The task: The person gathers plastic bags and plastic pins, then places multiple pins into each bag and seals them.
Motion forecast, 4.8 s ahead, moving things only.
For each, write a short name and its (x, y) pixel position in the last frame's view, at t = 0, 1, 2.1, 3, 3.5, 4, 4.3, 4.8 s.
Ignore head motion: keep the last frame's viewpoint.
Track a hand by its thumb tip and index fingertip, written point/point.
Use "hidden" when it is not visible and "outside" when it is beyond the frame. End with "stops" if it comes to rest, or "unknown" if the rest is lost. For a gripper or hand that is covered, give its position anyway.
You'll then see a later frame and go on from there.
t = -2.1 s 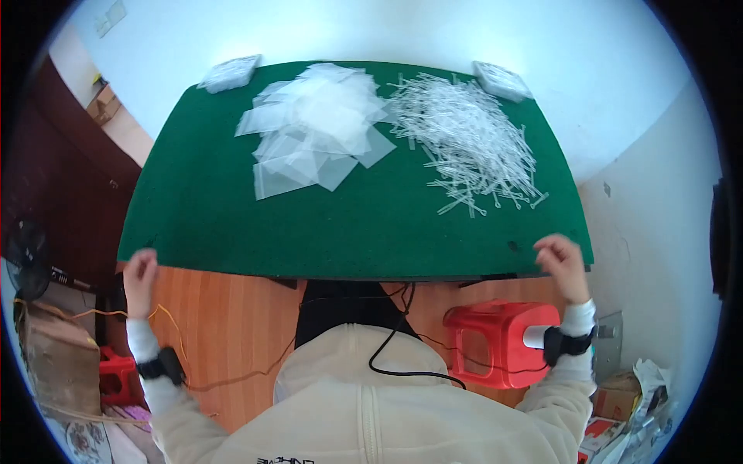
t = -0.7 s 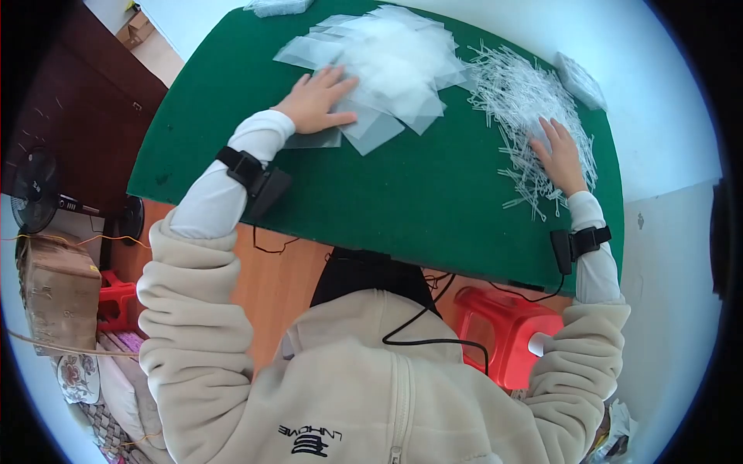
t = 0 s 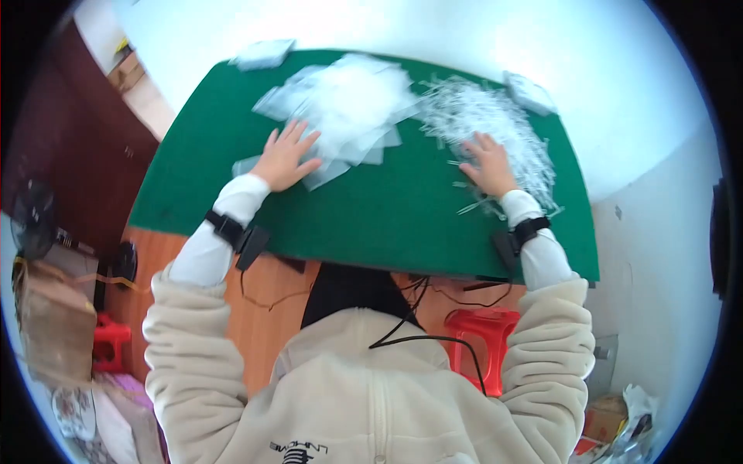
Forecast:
pile of clear plastic pins: (490, 139) (498, 133) (495, 135) (517, 156) (504, 140) (497, 137) (490, 134) (470, 138)
left hand: (317, 164)/(316, 132) (298, 194)/(269, 143) (348, 142)/(341, 112) (376, 167)/(380, 132) (377, 152)/(371, 111) (366, 150)/(363, 122) (363, 150)/(362, 130) (377, 152)/(381, 132)
right hand: (465, 166)/(466, 142) (416, 129)/(424, 102) (454, 125)/(445, 114) (460, 246)/(463, 233) (488, 193)/(484, 174) (524, 230)/(521, 212) (532, 194)/(527, 182) (487, 89)/(490, 85)

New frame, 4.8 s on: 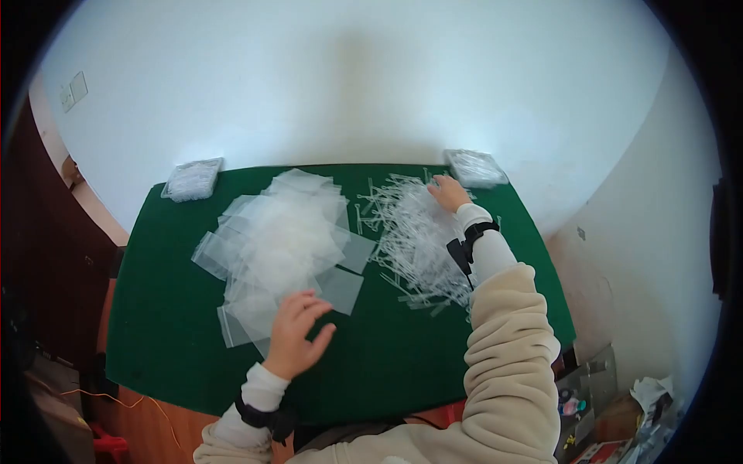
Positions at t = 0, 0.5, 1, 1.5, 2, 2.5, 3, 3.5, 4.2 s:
pile of clear plastic pins: (420, 241) (423, 241) (433, 244) (417, 242) (430, 246) stops
left hand: (329, 327)/(328, 309) (342, 338)/(335, 312) (336, 339)/(332, 317) (332, 338)/(327, 318) unknown
right hand: (430, 186)/(433, 178) (421, 185)/(432, 179) (440, 215)/(440, 213) (425, 185)/(408, 175) (455, 212)/(436, 207) (428, 185)/(419, 177) (440, 214)/(432, 213) (453, 230)/(447, 230) (336, 309)/(344, 305)

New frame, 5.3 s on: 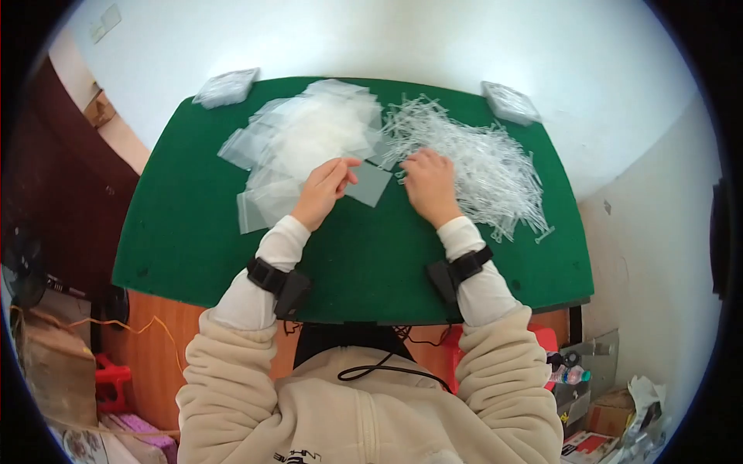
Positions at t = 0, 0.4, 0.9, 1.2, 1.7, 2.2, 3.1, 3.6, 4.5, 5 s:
bunch of clear plastic pins: (344, 177) hidden hidden hidden (345, 184) (357, 188) (358, 191) (373, 208) (348, 184) (335, 176)
left hand: (344, 165)/(359, 165) (366, 187)/(376, 180) (341, 159)/(352, 153) (350, 161)/(365, 159) (348, 164)/(363, 166) (355, 173)/(370, 177) (356, 174)/(376, 178) (376, 189)/(393, 201) (352, 169)/(369, 175) (331, 161)/(347, 158)
right hand: (415, 173)/(412, 170) (416, 181)/(410, 180) (320, 277)/(324, 271) (311, 295)/(314, 283) (406, 179)/(402, 171) (406, 176)/(404, 172) (391, 177)/(392, 170) (387, 185)/(385, 177) (414, 164)/(411, 162) (398, 182)/(392, 165)

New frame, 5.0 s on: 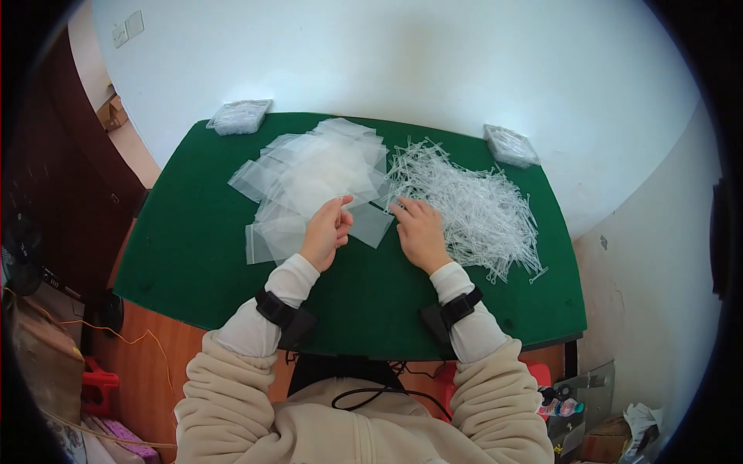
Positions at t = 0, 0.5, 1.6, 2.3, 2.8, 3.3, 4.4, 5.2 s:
bunch of clear plastic pins: (341, 217) hidden (365, 232) (357, 228) (352, 224) (382, 235) (350, 207) (353, 221)
left hand: (338, 203)/(353, 200) (366, 230)/(369, 218) (367, 220)/(379, 226) (351, 213)/(369, 215) (349, 208)/(367, 209) (382, 238)/(392, 246) (349, 207)/(364, 207) (356, 214)/(369, 220)
right hand: (400, 225)/(396, 208) (403, 229)/(400, 218) (398, 218)/(396, 215) (367, 256)/(365, 251) (362, 255)/(362, 251) (396, 223)/(396, 218) (423, 224)/(422, 220) (412, 220)/(412, 221)

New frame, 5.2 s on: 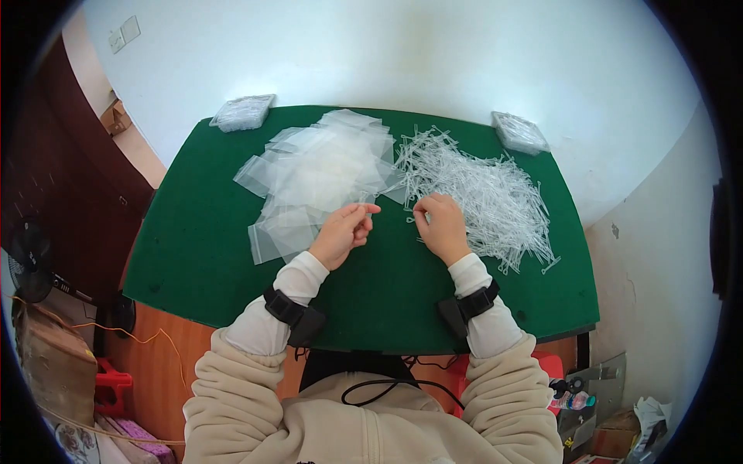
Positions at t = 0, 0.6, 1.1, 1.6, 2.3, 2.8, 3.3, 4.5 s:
bunch of clear plastic pins: (360, 213) (383, 235) (384, 237) (384, 237) (383, 242) (384, 243) (370, 232) (378, 246)
left hand: (362, 206)/(377, 211) (387, 224)/(403, 232) (387, 227)/(404, 237) (389, 229)/(404, 235) (389, 239)/(399, 244) (391, 241)/(400, 247) (374, 216)/(386, 222) (387, 235)/(396, 249)
right hand: (421, 210)/(421, 211) (404, 214)/(403, 202) (399, 216)/(399, 211) (398, 218)/(396, 209) (393, 227)/(390, 222) (430, 216)/(429, 212) (445, 241)/(446, 239) (397, 233)/(402, 215)

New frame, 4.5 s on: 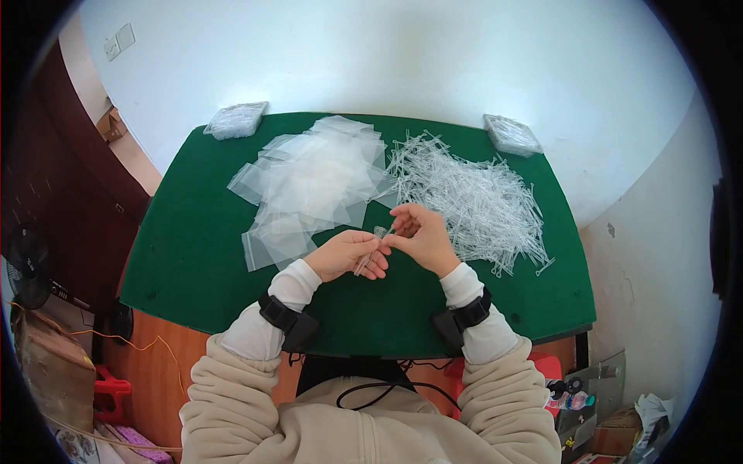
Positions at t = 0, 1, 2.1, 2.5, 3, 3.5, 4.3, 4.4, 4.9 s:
bunch of clear plastic pins: (369, 252) (378, 247) (349, 224) (351, 225) (352, 227) (355, 226) (367, 229) stops
left hand: (378, 240)/(387, 254) (380, 250)/(389, 255) (347, 208)/(360, 213) (349, 210)/(363, 216) (352, 212)/(364, 217) (355, 211)/(367, 214) (362, 217)/(378, 215) (363, 218)/(379, 217) (366, 220)/(383, 221)
right hand: (387, 238)/(392, 220) (385, 238)/(383, 225) (408, 236)/(409, 234) (404, 235)/(410, 231) (408, 228)/(418, 229) (390, 222)/(393, 228) (376, 231)/(364, 229) (375, 231)/(363, 228) (373, 234)/(367, 242)

